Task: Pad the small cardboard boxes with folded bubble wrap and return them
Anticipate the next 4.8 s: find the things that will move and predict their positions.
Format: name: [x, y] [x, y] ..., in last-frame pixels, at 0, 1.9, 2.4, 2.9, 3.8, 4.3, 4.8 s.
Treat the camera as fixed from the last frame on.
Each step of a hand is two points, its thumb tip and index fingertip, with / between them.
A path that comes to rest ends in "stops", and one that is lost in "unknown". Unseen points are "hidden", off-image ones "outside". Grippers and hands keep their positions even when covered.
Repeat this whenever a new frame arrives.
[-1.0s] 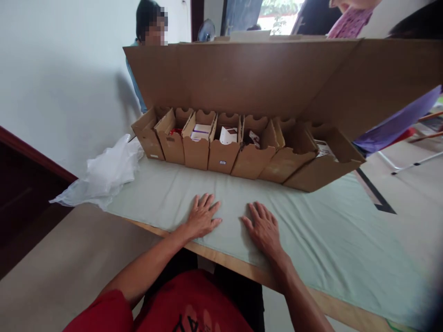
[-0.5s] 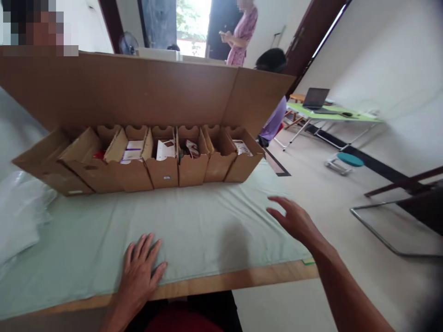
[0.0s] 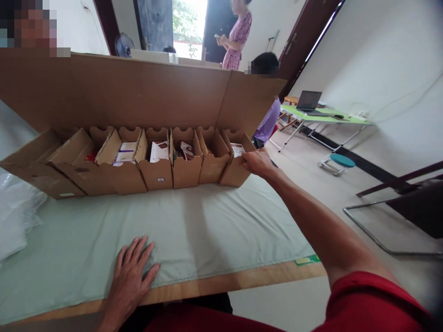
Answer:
small cardboard box with white Super Meal carton: [237, 160] [226, 183] stops
rectangular bubble wrap sheet: outside outside outside [73, 196] [193, 240] [188, 243] [188, 243]
left hand: [152, 263]/[153, 244] [121, 223]/[117, 207] outside [24, 281]/[50, 255] [163, 265]/[172, 244] [167, 258]/[176, 238] [143, 256]/[146, 231]

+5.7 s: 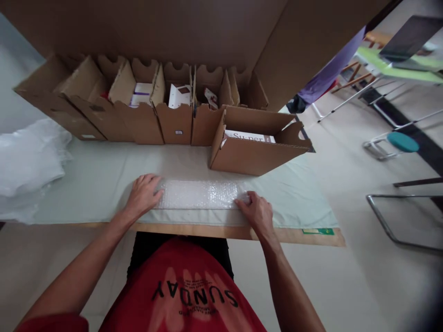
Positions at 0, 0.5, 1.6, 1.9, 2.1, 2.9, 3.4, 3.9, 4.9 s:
rectangular bubble wrap sheet: [199, 195] [182, 190] [159, 204] [159, 204] [159, 204] [158, 199] [159, 205] [163, 209] [175, 218]
left hand: [160, 189]/[161, 178] [131, 189]/[135, 191] [158, 205]/[165, 187] [169, 206]/[177, 189] [164, 203]/[172, 186] [121, 196]/[117, 201] [123, 196]/[118, 203] unknown
right hand: [240, 198]/[245, 199] [232, 184]/[232, 185] [212, 203]/[216, 191] [194, 190]/[195, 177] [192, 190]/[196, 177] [210, 197]/[210, 187] [275, 154]/[278, 138] [217, 186]/[215, 176] [198, 197]/[192, 195]

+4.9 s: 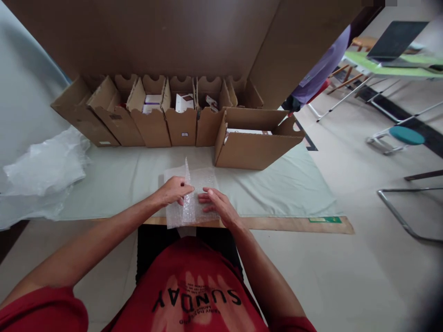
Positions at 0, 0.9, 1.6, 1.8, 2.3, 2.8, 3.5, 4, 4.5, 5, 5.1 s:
rectangular bubble wrap sheet: [192, 196] [198, 193] [201, 188] [194, 188] [183, 192] [170, 192] [161, 193] [171, 191] [172, 193] [168, 194] [168, 196]
left hand: [196, 189]/[189, 192] [206, 185]/[211, 187] [172, 205]/[183, 201] [175, 206]/[175, 209] [169, 214]/[177, 213] [162, 220]/[174, 209] [155, 202]/[158, 203] [155, 196]/[154, 190] [156, 197]/[153, 196] [161, 195]/[158, 194] [160, 196]/[157, 195]
right hand: [207, 188]/[201, 189] [213, 194]/[218, 182] [220, 192]/[224, 179] [218, 186]/[220, 175] [216, 221]/[206, 203] [187, 215]/[182, 214] [193, 199]/[194, 205] [196, 194]/[198, 196] [197, 193]/[203, 180] [195, 194]/[193, 178] [197, 192]/[192, 182]

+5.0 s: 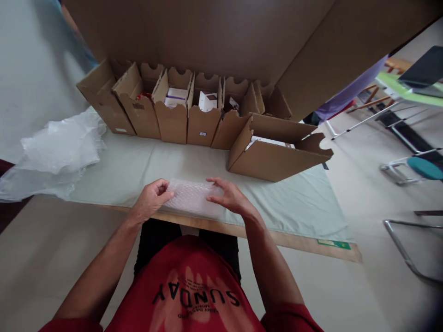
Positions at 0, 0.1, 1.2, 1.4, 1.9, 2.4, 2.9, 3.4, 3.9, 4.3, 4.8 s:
rectangular bubble wrap sheet: [190, 197] [190, 199] [193, 190] [191, 191] [192, 185] [191, 182] [187, 194] [204, 206] [227, 201] [233, 205] [349, 132]
left hand: [174, 193]/[170, 191] [173, 194]/[169, 193] [177, 221]/[184, 208] [178, 212]/[188, 211] [181, 195]/[183, 189] [181, 192]/[178, 184] [187, 198]/[187, 193] [205, 205]/[202, 193] [220, 210]/[220, 198] [223, 208]/[227, 199] [222, 199]/[219, 194]
right hand: [207, 198]/[206, 181] [209, 195]/[205, 185] [197, 218]/[193, 209] [198, 218]/[193, 211] [200, 193]/[199, 192] [198, 199]/[192, 194] [195, 199]/[191, 198] [207, 202]/[208, 196] [235, 199]/[237, 196] [246, 208]/[244, 209] [349, 133]/[347, 138]

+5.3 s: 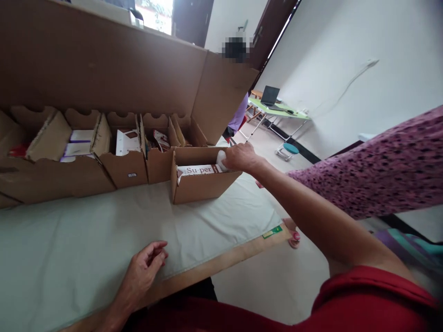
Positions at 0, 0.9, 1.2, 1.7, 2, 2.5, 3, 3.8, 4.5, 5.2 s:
small cardboard box with white Super Meal carton: [204, 175] [206, 175] [205, 175] [206, 176] [205, 176] [202, 175] [181, 170] [196, 189] [236, 171] [225, 150]
rectangular bubble wrap sheet: [222, 160] [227, 168] [228, 168] [228, 170] [227, 171] [236, 171] [222, 157] [231, 184] [250, 179] hidden
left hand: [167, 251]/[166, 246] [186, 204]/[177, 185] [186, 207]/[174, 188] [186, 202]/[176, 183] [193, 196]/[181, 177] [176, 210]/[165, 185] [150, 214]/[138, 184] [166, 221]/[158, 199] [221, 174]/[212, 163] [222, 159]/[214, 153]
right hand: [226, 159]/[227, 157] [227, 167]/[225, 162] [222, 170]/[220, 166] [243, 191]/[240, 179] [218, 193]/[221, 181] [221, 199]/[223, 187] [221, 198]/[216, 183] [224, 212]/[223, 203] [238, 205]/[247, 192] [222, 173]/[232, 165]

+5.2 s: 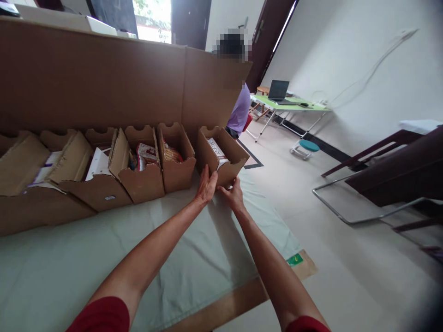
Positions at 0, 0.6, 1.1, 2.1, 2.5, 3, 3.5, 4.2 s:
small cardboard box with orange packets: [176, 157] [176, 157] [180, 172] [137, 212] [129, 207] stops
left hand: [215, 170]/[207, 163] [199, 226]/[191, 202] [162, 269]/[164, 244] [123, 245]/[103, 219] outside outside outside outside
right hand: [217, 186]/[230, 175] [218, 190]/[220, 179] [193, 184]/[190, 183] [171, 229]/[179, 208] [183, 250]/[190, 233] [147, 251]/[156, 231] [103, 294]/[112, 277] outside/[99, 303]

